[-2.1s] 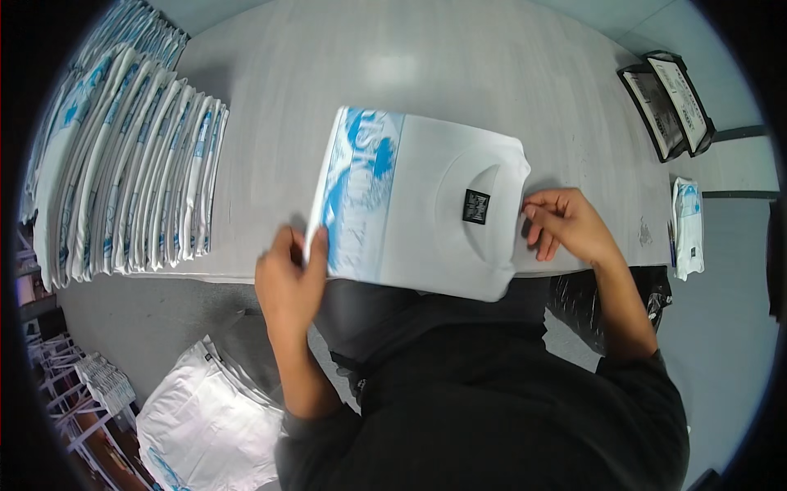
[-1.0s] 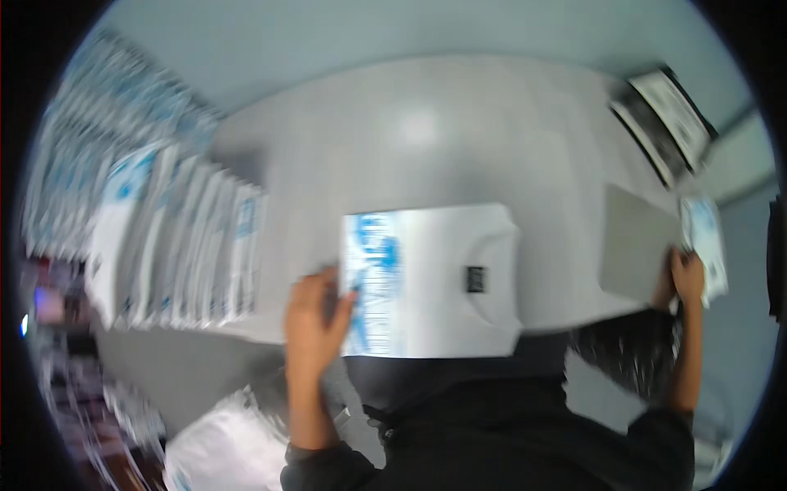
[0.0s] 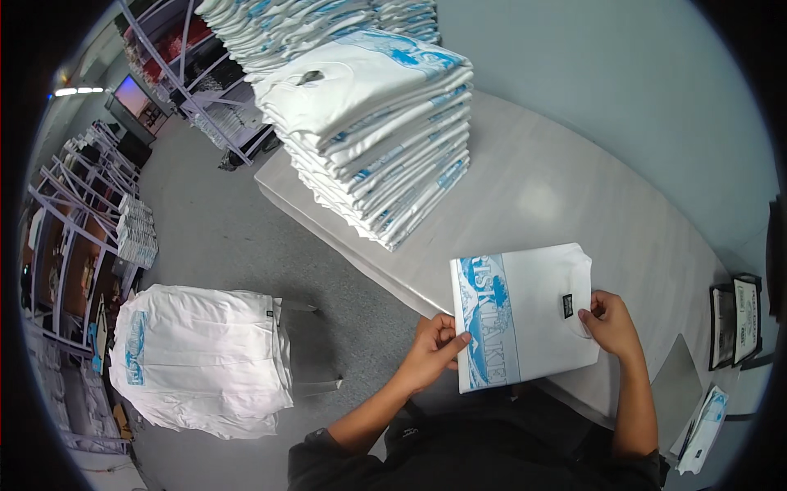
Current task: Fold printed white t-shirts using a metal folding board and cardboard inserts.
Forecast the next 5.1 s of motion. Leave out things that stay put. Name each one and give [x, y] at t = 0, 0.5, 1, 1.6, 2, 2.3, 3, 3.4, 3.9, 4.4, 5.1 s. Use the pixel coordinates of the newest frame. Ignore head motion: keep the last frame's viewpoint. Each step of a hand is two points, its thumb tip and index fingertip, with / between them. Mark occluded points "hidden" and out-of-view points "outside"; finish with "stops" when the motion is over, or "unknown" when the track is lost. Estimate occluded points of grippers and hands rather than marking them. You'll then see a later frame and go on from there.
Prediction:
white t-shirt with blue print: [523, 317] [508, 239] [349, 51] [347, 63] [356, 69] stops
white t-shirt with blue print: [200, 356] [200, 356] [200, 356] [200, 356] [200, 356] [200, 356] [200, 356] [205, 356] [205, 355] [196, 352] [425, 360]
left hand: [467, 337]/[464, 327] [443, 322]/[406, 219] [290, 79]/[293, 88] [285, 85]/[266, 96] [323, 31]/[291, 28] [348, 74]/[303, 76] [262, 219]/[225, 208] [285, 361]/[275, 358] [266, 354]/[262, 353] [245, 329]/[239, 322] [320, 334]/[330, 316]
right hand: [584, 313]/[587, 313] [620, 175]/[603, 164] [417, 5]/[414, 11] [417, 28]/[416, 20] [339, 21]/[345, 9] [344, 61]/[352, 47] [459, 158]/[436, 113] [503, 270]/[503, 271] [503, 276]/[501, 274] [486, 288]/[485, 287] [401, 360]/[379, 343]

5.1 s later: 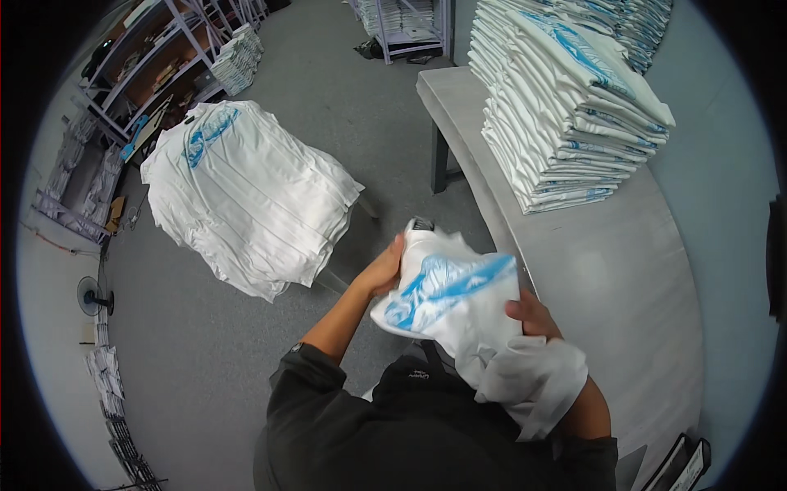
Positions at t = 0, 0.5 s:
white t-shirt with blue print: [473, 319] [539, 221]
left hand: [407, 236]/[415, 227] [369, 127]/[372, 68]
right hand: [499, 302]/[473, 277] [748, 230]/[684, 108]

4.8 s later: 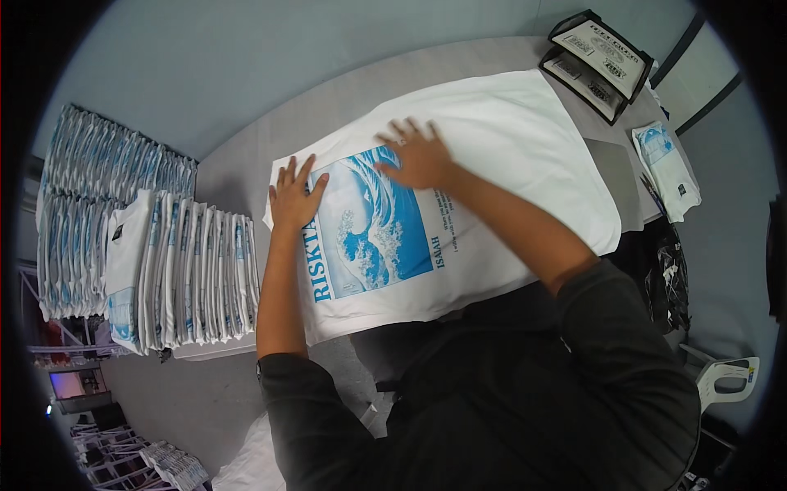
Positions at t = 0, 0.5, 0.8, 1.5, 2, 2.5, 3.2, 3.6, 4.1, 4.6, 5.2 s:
metal folding board: [611, 182] [611, 182] [611, 182] [611, 182] [634, 180] [637, 189] [716, 200] [707, 138] [450, 141] [404, 171] [314, 215]
printed thank-you cardboard insert: [603, 54] [603, 54] [603, 54] [603, 54] [609, 53] [603, 51] [578, 65] [411, 160] [359, 213] [372, 204] [372, 204]
left hand: [326, 179]/[310, 158] [338, 153]/[306, 135] [374, 248]/[355, 212] [360, 196]/[347, 172] [593, 74]/[579, 90] [587, 69]/[580, 75] [542, 88]/[525, 81] [323, 209]/[319, 196] [305, 244]/[301, 224] [300, 239]/[283, 219] [286, 282]/[283, 287]
right hand: [378, 165]/[379, 133] [460, 97]/[467, 73] [471, 216]/[468, 174] [605, 205]/[615, 185] [619, 222]/[636, 219] [634, 214]/[627, 216] [711, 280]/[711, 269] [702, 226]/[699, 232] [576, 173]/[552, 156] [504, 180]/[486, 169] [413, 187]/[399, 187]

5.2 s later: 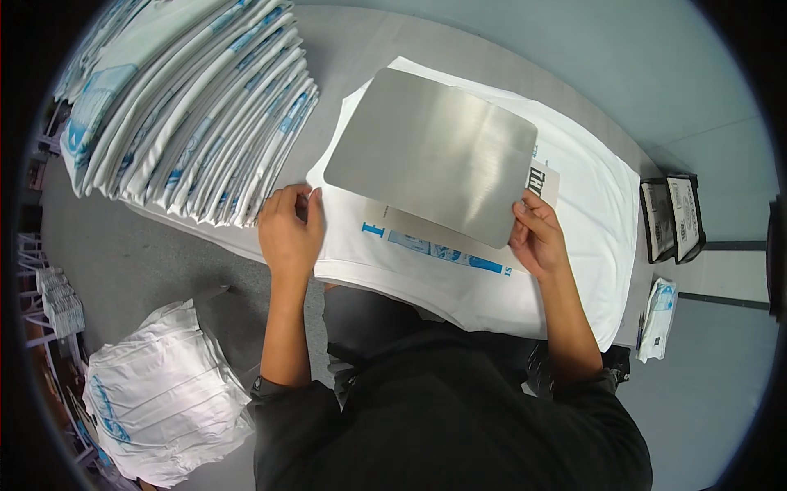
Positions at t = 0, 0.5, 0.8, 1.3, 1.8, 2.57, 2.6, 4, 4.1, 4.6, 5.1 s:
metal folding board: [432, 156] [403, 165] [401, 168] [405, 171] [414, 170] [425, 168] [426, 168] [445, 180] stops
white t-shirt with blue print: [492, 215] [492, 215] [492, 215] [492, 215] [492, 215] [492, 215] [492, 215] [500, 232] [502, 235] [510, 239] [498, 215]
left hand: [315, 194]/[306, 196] [312, 203]/[306, 205] [313, 200]/[305, 204] [315, 187]/[303, 178] [359, 189]/[364, 153] [369, 226]/[376, 161] [369, 226]/[376, 161] [305, 258]/[296, 247] [303, 265]/[301, 249] [292, 267]/[299, 248] [331, 173]/[324, 174]
right hand: [520, 203]/[502, 190] [485, 203]/[474, 199] [480, 208]/[484, 177] [508, 184]/[510, 160] [484, 191]/[493, 158] unknown

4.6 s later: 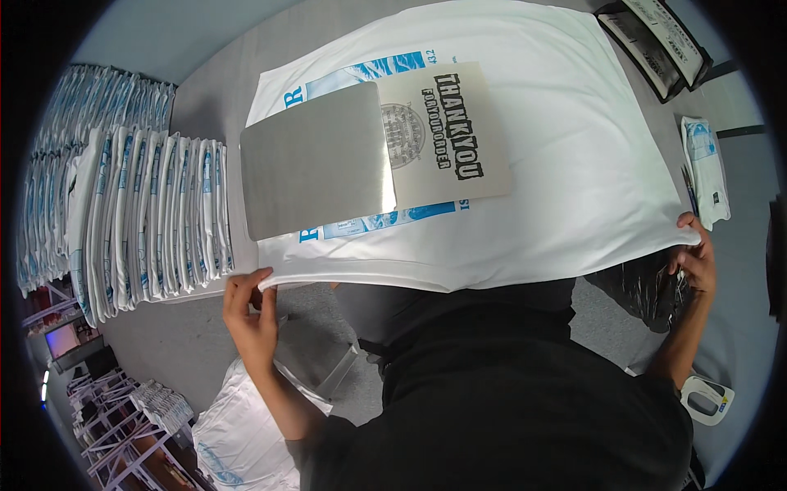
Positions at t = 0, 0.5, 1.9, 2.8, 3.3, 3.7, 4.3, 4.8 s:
white t-shirt with blue print: [470, 153] [453, 133] [456, 126] [456, 126] [432, 130] [438, 139] [454, 138] [459, 139]
left hand: [268, 289]/[264, 272] [264, 196]/[262, 199] [445, 254]/[437, 195] [332, 93]/[314, 63] [256, 94]/[248, 91] [255, 154]/[256, 141] [267, 153]/[258, 170] [260, 160]/[257, 175]
right hand: [688, 249]/[685, 226] [641, 114]/[634, 117] [478, 253]/[475, 192] [585, 62]/[582, 43] [561, 20]/[550, 7] [642, 118]/[642, 103] [645, 156]/[646, 148] [650, 162]/[651, 154]

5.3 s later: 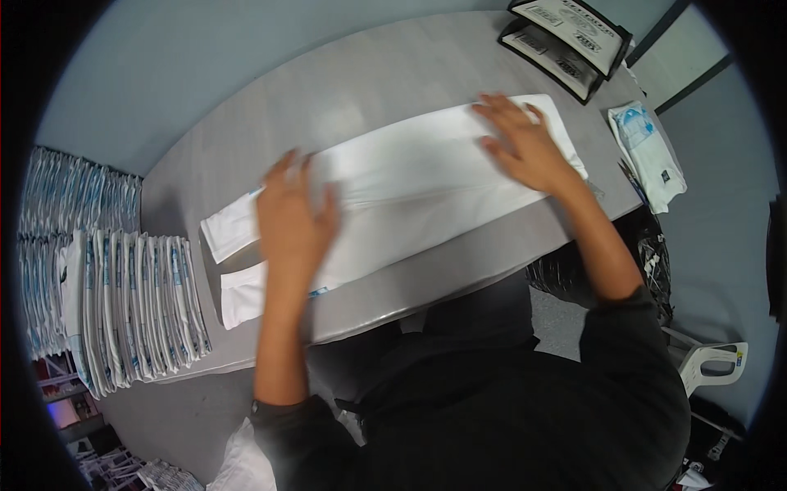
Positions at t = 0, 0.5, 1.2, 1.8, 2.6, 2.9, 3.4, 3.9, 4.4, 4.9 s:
metal folding board: [240, 259] [240, 259] [240, 259] [240, 259] [240, 259] [240, 259] [240, 259] [260, 277] [216, 253] [219, 246]
white t-shirt with blue print: [393, 196] [393, 196] [409, 228] [363, 237] [346, 243] [346, 243] [346, 242] [370, 271] [293, 254] [295, 249]
left hand: [325, 185]/[308, 155] [509, 205]/[485, 152] [522, 269]/[528, 226] [474, 267]/[457, 246] [475, 328]/[477, 291] [440, 299]/[415, 254] [419, 284]/[391, 249] [416, 343]/[412, 318] [270, 310]/[297, 287] [227, 300]/[239, 303]
right hand: [486, 142]/[479, 109] [506, 137]/[499, 104] [531, 144]/[509, 157] [430, 169]/[446, 157] [422, 230]/[378, 195] [415, 177]/[376, 179] [388, 157]/[360, 169] [419, 214]/[398, 212] [296, 192]/[327, 194] [275, 196]/[301, 178]

